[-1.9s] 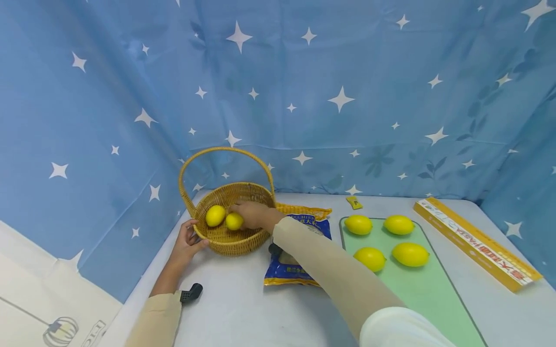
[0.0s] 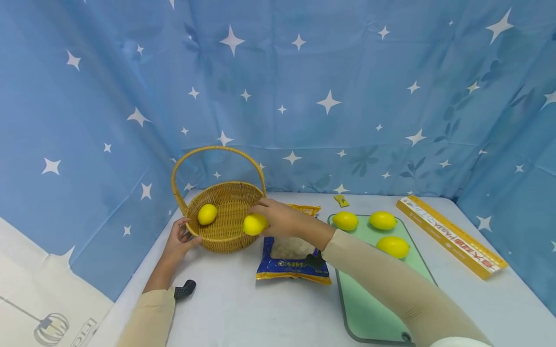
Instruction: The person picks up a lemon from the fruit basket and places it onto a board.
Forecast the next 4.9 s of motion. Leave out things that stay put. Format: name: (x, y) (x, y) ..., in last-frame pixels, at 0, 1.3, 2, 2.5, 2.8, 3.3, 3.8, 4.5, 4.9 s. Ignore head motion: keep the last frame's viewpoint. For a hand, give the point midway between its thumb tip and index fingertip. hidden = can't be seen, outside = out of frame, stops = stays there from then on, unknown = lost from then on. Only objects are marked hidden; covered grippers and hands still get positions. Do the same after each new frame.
yellow lemon: (255, 225) (318, 249) (345, 272) (361, 286) (366, 292) (370, 294) stops
right hand: (258, 226) (321, 253) (348, 275) (363, 289) (368, 296) (371, 297) (369, 299) (357, 282) (329, 269)

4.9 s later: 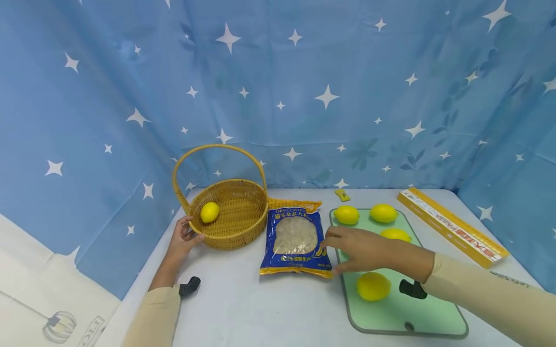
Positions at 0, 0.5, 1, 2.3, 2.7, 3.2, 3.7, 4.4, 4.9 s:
yellow lemon: (209, 212) (209, 212) (209, 212) (209, 212) (207, 212) (207, 215) (212, 219) (217, 211) (227, 214)
right hand: (331, 263) (295, 247) (264, 229) (215, 212) (207, 211) (209, 215) (210, 216) (221, 210) (230, 215)

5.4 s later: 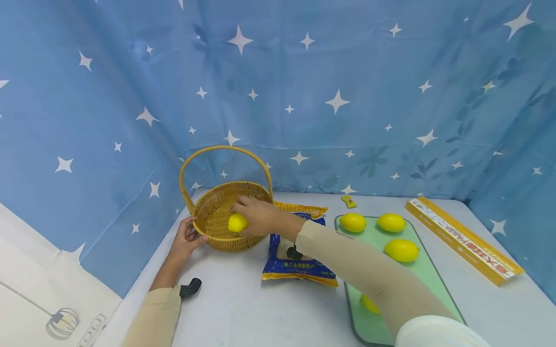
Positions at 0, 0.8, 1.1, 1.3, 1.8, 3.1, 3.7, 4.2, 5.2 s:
yellow lemon: (238, 223) (262, 221) (279, 218) (288, 222) (310, 234) (373, 255) (395, 269) (408, 280) (425, 293)
right hand: (239, 226) (262, 224) (278, 222) (288, 225) (309, 238) (371, 259) (391, 271) (403, 280) (421, 297)

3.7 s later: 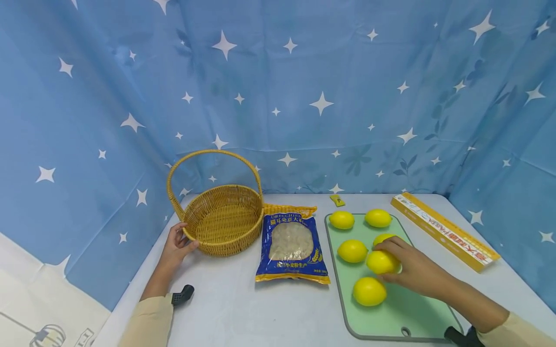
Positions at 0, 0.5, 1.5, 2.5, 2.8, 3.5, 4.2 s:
yellow lemon: (383, 262) (395, 272) (412, 284) (412, 287) (412, 288) (412, 289) (408, 285)
right hand: (379, 264) (391, 272) (408, 287) (409, 291) (410, 293) (409, 293) (405, 288)

